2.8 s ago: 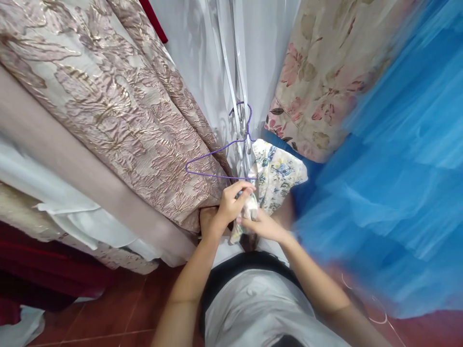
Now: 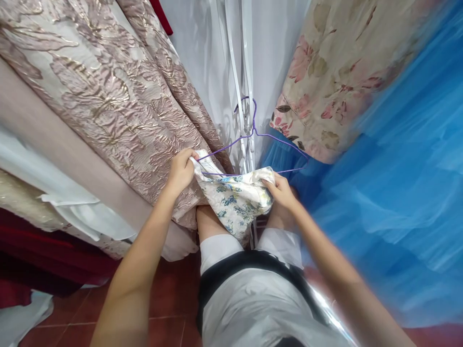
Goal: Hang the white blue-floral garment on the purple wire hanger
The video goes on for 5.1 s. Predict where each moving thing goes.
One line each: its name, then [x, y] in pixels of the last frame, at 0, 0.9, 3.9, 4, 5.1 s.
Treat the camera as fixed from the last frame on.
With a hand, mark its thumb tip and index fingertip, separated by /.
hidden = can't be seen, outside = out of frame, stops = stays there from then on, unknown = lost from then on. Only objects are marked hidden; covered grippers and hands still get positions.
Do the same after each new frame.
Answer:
white blue-floral garment: [235, 200] [234, 205] [234, 187] [234, 187] [237, 185]
purple wire hanger: [252, 152] [256, 156] [239, 145] stops
left hand: [189, 163]/[198, 162] [231, 152]/[230, 137] [211, 207]/[227, 198] [212, 209]/[224, 201] [247, 211]/[249, 212]
right hand: [263, 180]/[260, 184] [265, 190]/[255, 193] [254, 211]/[255, 211] [251, 211]/[252, 210] [251, 211]/[249, 213]

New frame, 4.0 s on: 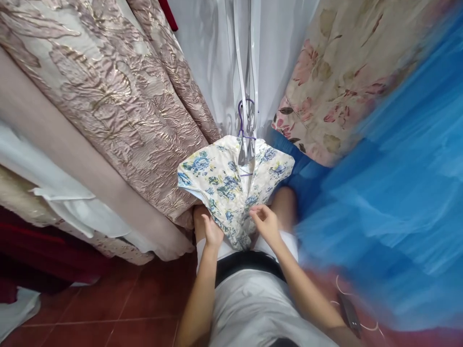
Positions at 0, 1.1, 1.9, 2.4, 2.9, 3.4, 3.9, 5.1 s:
white blue-floral garment: [234, 187] [237, 185] [237, 183] [243, 191] [243, 194] [242, 184] [239, 197] [282, 236]
left hand: [212, 209]/[223, 200] [247, 212]/[248, 213] [249, 214]/[249, 215] [234, 137]/[237, 146] [241, 156]/[241, 158] [200, 127]/[201, 130] [200, 182]/[202, 184] [258, 244]/[252, 241]
right hand: [250, 212]/[252, 211] [251, 212]/[248, 214] [251, 150]/[250, 151] [246, 163]/[243, 163] [248, 155]/[245, 155] [247, 186]/[244, 185] [249, 216]/[248, 218] [302, 185]/[298, 190]

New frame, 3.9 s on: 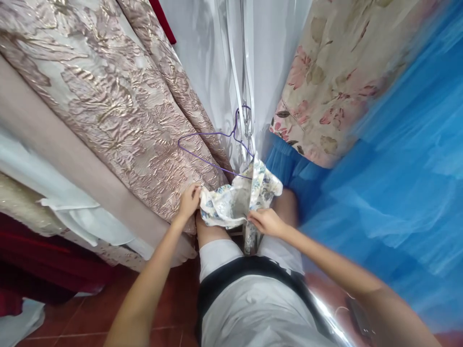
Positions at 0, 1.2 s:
white blue-floral garment: [240, 200] [283, 238]
left hand: [201, 187]/[203, 189] [260, 248]/[254, 245]
right hand: [250, 220]/[249, 221] [301, 187]/[297, 192]

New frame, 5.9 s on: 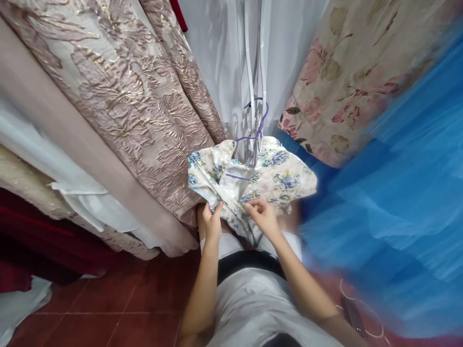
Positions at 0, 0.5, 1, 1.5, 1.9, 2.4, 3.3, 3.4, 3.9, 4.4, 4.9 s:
white blue-floral garment: [247, 183] [251, 186] [249, 186] [244, 189] [258, 182] [257, 176] [257, 177] [256, 180] [253, 182] [257, 190] [259, 180]
left hand: [219, 203]/[218, 196] [221, 208]/[221, 201] [222, 213]/[224, 205] [201, 201]/[203, 200] [252, 223]/[249, 219] [254, 212]/[253, 206] [261, 219]/[262, 221] [262, 223]/[261, 227] [260, 227]/[261, 228] [264, 144]/[261, 152] [209, 136]/[210, 142]
right hand: [247, 205]/[248, 207] [258, 205]/[261, 211] [248, 207]/[248, 209] [268, 207]/[269, 208] [263, 218]/[261, 218] [257, 197]/[260, 196] [267, 207]/[266, 209] [268, 193]/[266, 196] [272, 146]/[272, 148] [269, 154]/[269, 159] [265, 193]/[267, 197]

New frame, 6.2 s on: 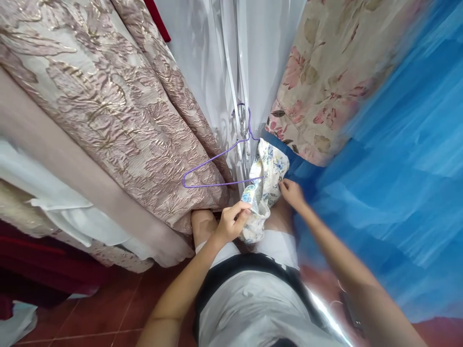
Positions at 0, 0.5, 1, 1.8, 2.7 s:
white blue-floral garment: [263, 188] [263, 206] [268, 207] [275, 222] [244, 200]
left hand: [248, 210]/[250, 212] [256, 216]/[259, 218] [266, 217]/[268, 219] [228, 210]/[222, 214] [205, 162]/[208, 165]
right hand: [279, 184]/[279, 190] [267, 215]/[271, 219] unknown

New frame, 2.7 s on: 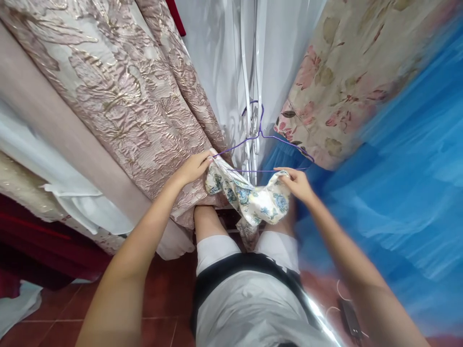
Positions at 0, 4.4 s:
white blue-floral garment: [250, 200] [236, 189]
left hand: [213, 159]/[215, 162] [218, 205]/[233, 199]
right hand: [280, 177]/[274, 177] [248, 210]/[250, 211]

